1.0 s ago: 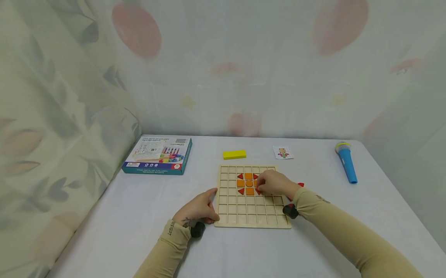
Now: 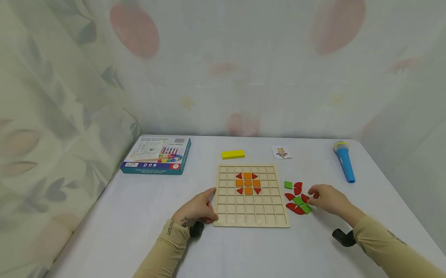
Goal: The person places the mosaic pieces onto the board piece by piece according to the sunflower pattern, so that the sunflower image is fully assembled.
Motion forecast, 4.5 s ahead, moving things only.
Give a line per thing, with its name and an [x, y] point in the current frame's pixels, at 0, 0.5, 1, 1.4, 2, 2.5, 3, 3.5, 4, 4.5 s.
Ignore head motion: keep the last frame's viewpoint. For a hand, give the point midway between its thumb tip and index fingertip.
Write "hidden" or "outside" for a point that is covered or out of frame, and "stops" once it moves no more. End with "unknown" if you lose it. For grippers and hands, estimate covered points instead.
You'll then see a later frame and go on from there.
green square mosaic piece: [305, 208] [305, 208] [305, 207] [300, 201] [257, 192] [249, 199] stops
green square mosaic piece: [289, 185] [289, 185] [289, 185] [289, 185] [289, 185] [289, 185] [289, 185] [289, 185] [286, 184] [282, 178]
right hand: [304, 201] [304, 208] [304, 211] [298, 205] [253, 190] [245, 199] [245, 198] [275, 177] [281, 185] [274, 182]

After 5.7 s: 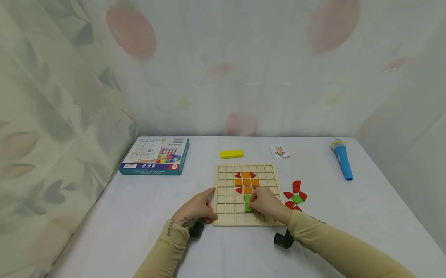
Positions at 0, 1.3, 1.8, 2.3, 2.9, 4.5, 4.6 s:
green square mosaic piece: [297, 199] [297, 199] [297, 199] [297, 199] [292, 196] [252, 216] [251, 216]
right hand: [244, 208] [288, 193] [293, 202] [293, 203] [288, 199] [247, 217] [247, 216]

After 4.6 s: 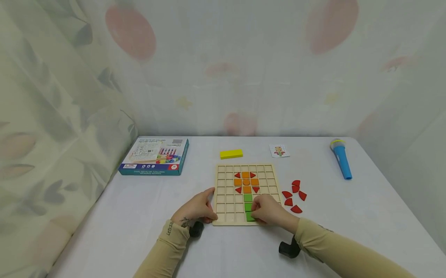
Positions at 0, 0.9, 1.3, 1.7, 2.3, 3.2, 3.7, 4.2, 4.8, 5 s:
red quarter-circle mosaic piece: [296, 183] [296, 183] [296, 183] [295, 183] [295, 183] [258, 192] [257, 199] stops
right hand: [246, 216] [279, 175] [296, 184] [295, 187] [296, 186] [255, 193] [252, 199] [252, 199] [272, 177] [284, 180]

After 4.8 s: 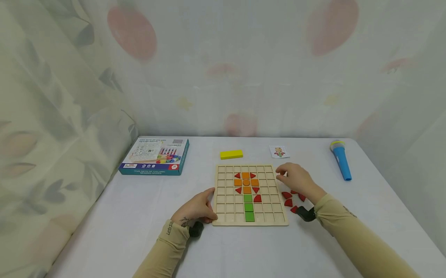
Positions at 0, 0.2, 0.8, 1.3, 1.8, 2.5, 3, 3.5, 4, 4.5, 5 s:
red quarter-circle mosaic piece: [293, 192] [293, 192] [295, 189] [295, 188] [287, 174] [266, 190] [265, 196] stops
right hand: [272, 177] [284, 180] [289, 192] [289, 193] [277, 177] [261, 193] [259, 199] [259, 201] [265, 189] [280, 192] [281, 199]

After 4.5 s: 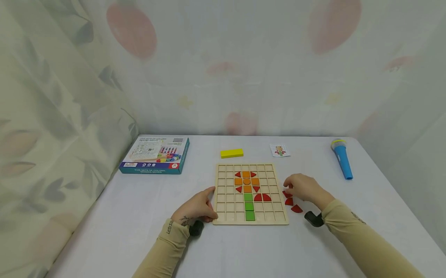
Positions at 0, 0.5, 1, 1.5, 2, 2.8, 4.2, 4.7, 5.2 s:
red quarter-circle mosaic piece: [287, 194] [287, 193] [284, 185] [265, 196] [259, 206] stops
right hand: [280, 191] [282, 198] [274, 189] [258, 197] [254, 207] [252, 207] [282, 180] [300, 198] [295, 196]

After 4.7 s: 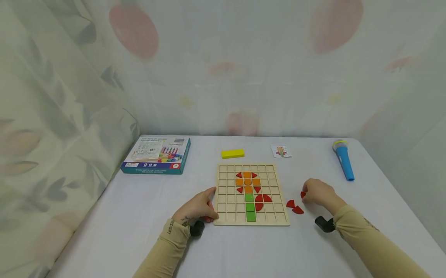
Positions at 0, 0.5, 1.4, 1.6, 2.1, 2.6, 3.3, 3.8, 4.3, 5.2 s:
red quarter-circle mosaic piece: [303, 195] [300, 192] [244, 176] [241, 186] [239, 192] [239, 198] stops
right hand: [301, 199] [296, 197] [239, 177] [236, 186] [235, 193] [235, 199] [236, 200] [233, 201] [255, 181] [289, 208]

